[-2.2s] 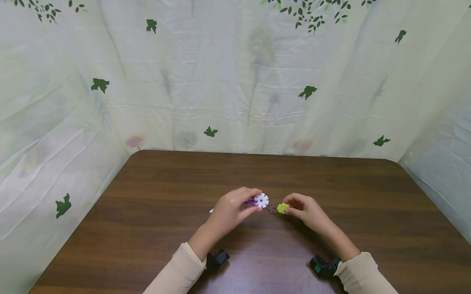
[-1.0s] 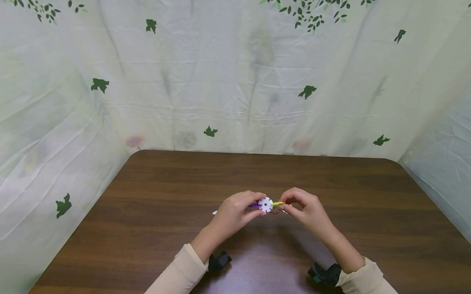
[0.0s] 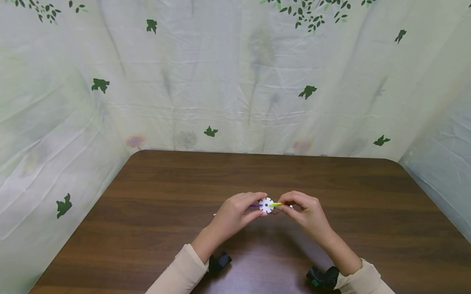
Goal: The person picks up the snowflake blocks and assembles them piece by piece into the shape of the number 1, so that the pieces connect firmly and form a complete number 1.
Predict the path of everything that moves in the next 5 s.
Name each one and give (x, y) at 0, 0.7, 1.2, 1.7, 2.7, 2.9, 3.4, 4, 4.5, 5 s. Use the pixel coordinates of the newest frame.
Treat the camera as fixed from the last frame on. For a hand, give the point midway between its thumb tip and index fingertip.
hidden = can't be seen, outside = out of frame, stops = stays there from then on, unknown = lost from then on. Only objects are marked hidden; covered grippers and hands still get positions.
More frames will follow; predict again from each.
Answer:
multicolored snowflake block chain: (256, 207) (255, 209) (254, 211) (250, 209) (246, 205) (246, 205) (246, 206) (247, 207) (248, 209) (249, 210)
yellow-green snowflake block: (277, 204) (274, 206) (271, 208) (267, 204) (263, 200) (263, 200) (263, 200) (263, 201) (264, 203) (266, 205)
white snowflake block: (287, 209) (287, 209) (287, 209) (287, 209) (287, 209) (287, 209) (288, 207) (286, 200) (280, 202) (278, 205)
right hand: (272, 207) (269, 205) (265, 206) (269, 202) (277, 207) (278, 209) (279, 205) (280, 199) (276, 204) (274, 206)

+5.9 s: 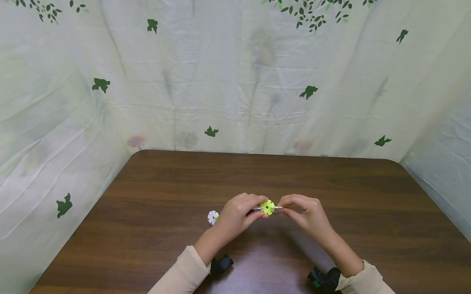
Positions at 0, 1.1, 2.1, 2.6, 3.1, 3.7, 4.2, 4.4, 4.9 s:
multicolored snowflake block chain: (251, 212) (247, 214) (231, 201) (228, 200) (228, 201) (229, 202) (232, 203) (235, 206) (238, 210)
yellow-green snowflake block: (267, 207) (263, 209) (246, 196) (242, 195) (243, 196) (244, 196) (246, 198) (249, 201) (253, 205)
white snowflake block: (278, 207) (272, 209) (255, 193) (252, 191) (253, 192) (254, 193) (257, 195) (259, 198) (263, 203)
brown snowflake block: (276, 212) (276, 212) (276, 212) (276, 212) (274, 213) (277, 215) (282, 203) (282, 200) (275, 203)
left hand: (261, 208) (265, 210) (248, 195) (245, 193) (246, 193) (247, 195) (250, 197) (252, 199) (257, 204)
right hand: (273, 210) (267, 208) (268, 204) (269, 207) (266, 211) (266, 214) (272, 203) (275, 200) (272, 204)

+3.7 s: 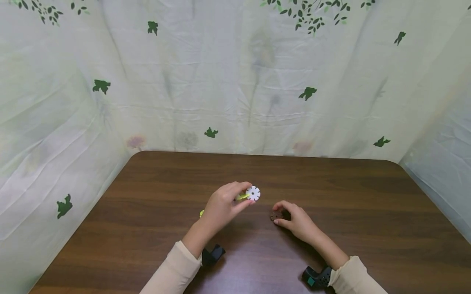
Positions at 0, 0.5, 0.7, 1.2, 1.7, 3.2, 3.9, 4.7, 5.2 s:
multicolored snowflake block chain: (229, 203) (232, 204) (234, 206) (237, 210) (240, 212) (252, 224) (269, 224) (276, 228) (273, 232)
yellow-green snowflake block: (244, 197) (246, 199) (248, 202) (253, 206) (255, 208) (266, 209) (277, 205) (275, 207) (273, 212)
white snowflake block: (253, 194) (256, 196) (259, 198) (262, 204) (265, 206) (272, 200) (280, 194) (275, 196) (272, 203)
brown snowflake block: (276, 216) (282, 204) (281, 201) (274, 204) (276, 205) (279, 194) (285, 185) (276, 186) (273, 195)
left hand: (246, 195) (249, 198) (252, 200) (256, 205) (259, 207) (263, 208) (263, 213) (265, 214) (263, 220)
right hand: (266, 215) (272, 204) (274, 201) (271, 204) (271, 207) (271, 201) (279, 193) (272, 195) (268, 203)

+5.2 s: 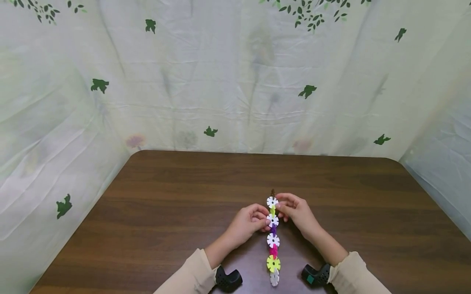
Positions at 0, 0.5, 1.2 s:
brown snowflake block: (273, 194) (271, 200) (272, 203)

